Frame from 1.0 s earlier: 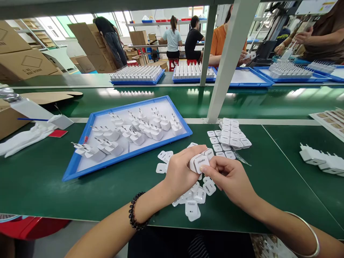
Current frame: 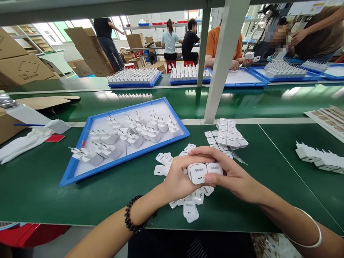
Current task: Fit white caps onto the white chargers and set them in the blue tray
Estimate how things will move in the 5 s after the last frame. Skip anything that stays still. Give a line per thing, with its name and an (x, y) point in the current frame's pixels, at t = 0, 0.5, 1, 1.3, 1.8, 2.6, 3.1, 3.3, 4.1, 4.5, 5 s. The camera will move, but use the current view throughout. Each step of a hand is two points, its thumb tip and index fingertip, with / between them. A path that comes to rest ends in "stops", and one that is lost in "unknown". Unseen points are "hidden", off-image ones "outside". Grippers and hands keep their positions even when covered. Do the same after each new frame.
pair of white chargers: (205, 172) (207, 175) (166, 147) (125, 145) (125, 143) (116, 151) stops
pair of white chargers: (309, 153) (309, 153) (309, 153) (309, 153) (309, 153) (309, 153) (306, 150) (303, 151) (191, 147) (192, 154) (189, 157)
left hand: (218, 183)/(216, 166) (216, 180)/(223, 170) (157, 149)/(166, 146) (124, 142)/(126, 147) (134, 145)/(131, 145) (175, 141)/(174, 142) (179, 150)/(182, 149) (178, 151)/(182, 148) (192, 176)/(190, 165) (188, 170)/(194, 164) (192, 168)/(195, 150)
right hand: (205, 176)/(192, 154) (198, 173)/(197, 164) (211, 145)/(206, 141) (202, 157)/(198, 155) (201, 156)/(199, 157) (284, 133)/(300, 129) (292, 149)/(317, 148) (291, 151)/(310, 150) (188, 160)/(194, 135) (188, 163)/(192, 142) (190, 164)/(195, 142)

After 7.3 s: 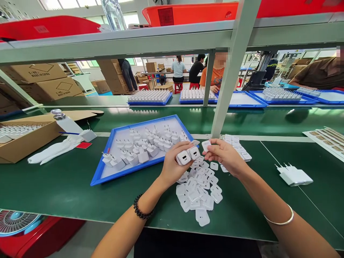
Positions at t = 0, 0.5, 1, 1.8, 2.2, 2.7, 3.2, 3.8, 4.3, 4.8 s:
pair of white chargers: (188, 156) (189, 158) (190, 160) (191, 161) (192, 163) (192, 162) (192, 162) (192, 161) (192, 163) (195, 164)
white printed cap: (206, 145) (197, 155) (198, 156) (198, 158) (198, 158) (198, 157) (198, 158) (198, 158) (199, 161) (201, 163)
left hand: (194, 159)/(195, 148) (195, 160)/(197, 149) (196, 161)/(198, 150) (197, 163)/(199, 152) (197, 164)/(200, 152) (198, 163)/(199, 151) (197, 164)/(200, 153) (200, 164)/(200, 152) (204, 169)/(203, 155) (205, 173)/(205, 158)
right hand: (206, 146)/(209, 146) (199, 158)/(204, 164) (200, 159)/(204, 165) (200, 160)/(207, 166) (200, 158)/(208, 167) (199, 156)/(206, 167) (198, 157)/(206, 166) (197, 157)/(210, 167) (199, 153)/(208, 173) (205, 148)/(210, 157)

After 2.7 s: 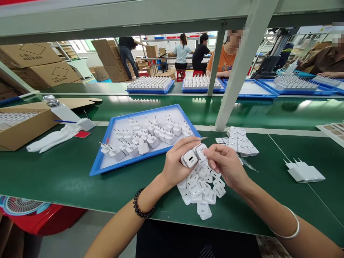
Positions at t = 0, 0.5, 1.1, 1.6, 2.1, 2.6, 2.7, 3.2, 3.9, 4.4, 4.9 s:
white printed cap: (202, 151) (202, 152) (201, 152) (203, 155) (205, 157) (199, 147) (200, 148) (201, 150) stops
white printed cap: hidden hidden hidden hidden (209, 144) (196, 158) stops
left hand: (201, 158)/(203, 144) (201, 158)/(204, 146) (204, 159)/(204, 146) (208, 164)/(208, 149) (209, 169)/(210, 152) (199, 154)/(201, 142) (200, 156)/(202, 143) (200, 158)/(205, 145) (198, 156)/(205, 146) stops
right hand: (204, 150)/(211, 161) (202, 151)/(211, 161) (201, 151)/(214, 162) (204, 147)/(212, 168) (210, 141)/(215, 151) (201, 160)/(205, 168) (199, 162)/(203, 170) (199, 163)/(205, 171) (198, 158)/(206, 170) (197, 158)/(204, 169) (195, 158)/(204, 170)

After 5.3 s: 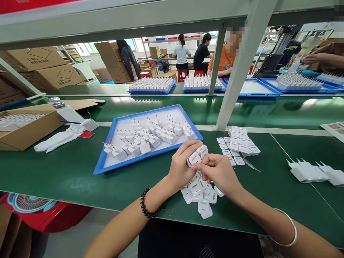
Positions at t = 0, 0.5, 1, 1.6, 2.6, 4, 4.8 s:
pair of white chargers: (197, 156) (199, 157) (173, 109) (185, 119) (178, 119) stops
left hand: (200, 158)/(204, 145) (202, 158)/(205, 147) (175, 111)/(176, 107) (190, 122)/(189, 118) (181, 177)/(181, 167) (209, 156)/(200, 149) (214, 155)/(208, 150)
right hand: (190, 165)/(204, 174) (199, 155)/(207, 173) (191, 169)/(198, 178) (193, 166)/(201, 177) (186, 172)/(182, 166) (203, 151)/(205, 150) (215, 150)/(216, 153)

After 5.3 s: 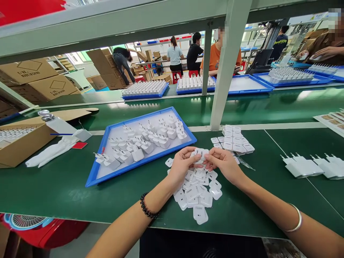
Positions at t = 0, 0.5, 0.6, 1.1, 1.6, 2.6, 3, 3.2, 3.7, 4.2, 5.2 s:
left hand: (203, 155)/(199, 151) (203, 154)/(205, 152) (203, 155)/(206, 150) (200, 153)/(197, 148) (199, 152)/(200, 146) (197, 152)/(197, 143) (201, 155)/(198, 144) (199, 154)/(196, 143) (197, 151)/(196, 142) (197, 151)/(199, 141) (201, 153)/(203, 151)
right hand: (204, 155)/(208, 161) (205, 154)/(206, 159) (205, 154)/(208, 159) (204, 155)/(205, 160) (208, 151)/(214, 157) (205, 154)/(210, 159) (205, 154)/(210, 160) (207, 152)/(212, 159) (203, 155)/(206, 161) (205, 154)/(210, 159) (206, 153)/(207, 157)

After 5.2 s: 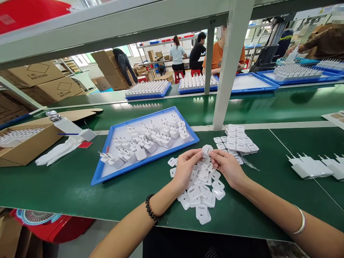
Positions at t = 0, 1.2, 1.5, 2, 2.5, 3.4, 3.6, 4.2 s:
white cap: hidden (207, 155) (208, 143) (205, 144) stops
white cap: hidden hidden hidden hidden hidden (215, 160) (208, 163) (206, 156)
left hand: (203, 152)/(205, 150) (200, 159)/(202, 154) (195, 157)/(200, 156) (190, 153)/(195, 153) (197, 160)/(197, 157) (208, 162)/(211, 153) (210, 156)/(218, 162) (205, 158)/(208, 148)
right hand: (208, 152)/(209, 156) (209, 154)/(210, 157) (208, 143)/(210, 145) (201, 140)/(204, 142) (205, 160)/(207, 156) (212, 165)/(218, 162) (206, 163)/(212, 165) (208, 154)/(206, 159)

